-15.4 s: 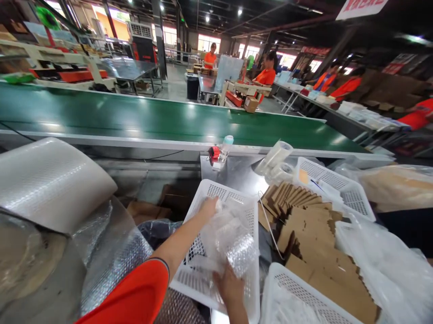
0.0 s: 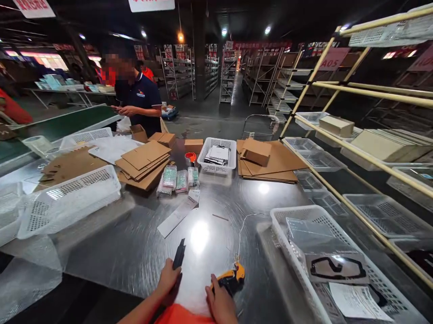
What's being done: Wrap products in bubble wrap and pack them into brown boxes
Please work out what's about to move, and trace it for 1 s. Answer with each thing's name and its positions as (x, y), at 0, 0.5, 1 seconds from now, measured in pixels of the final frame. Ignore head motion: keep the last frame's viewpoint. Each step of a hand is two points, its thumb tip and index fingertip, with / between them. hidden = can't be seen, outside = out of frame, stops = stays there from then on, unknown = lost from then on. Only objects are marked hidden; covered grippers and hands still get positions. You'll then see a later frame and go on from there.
black utility knife: (179, 256) (189, 254) (240, 246)
yellow and black tape dispenser: (231, 279) (252, 283) (277, 287)
left hand: (177, 267)/(177, 265) (191, 266)/(187, 262) (211, 267)/(208, 262)

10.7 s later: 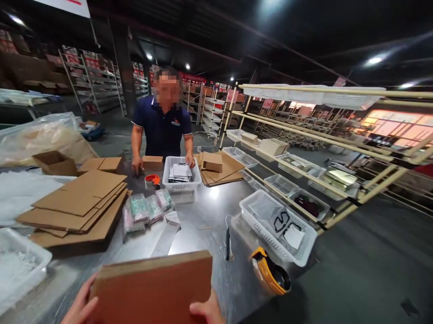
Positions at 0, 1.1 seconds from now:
flattened brown cardboard box: (154, 290) (178, 261)
left hand: (103, 287)/(104, 268) (159, 266)/(147, 268)
right hand: (191, 311)/(190, 286) (232, 243)/(231, 244)

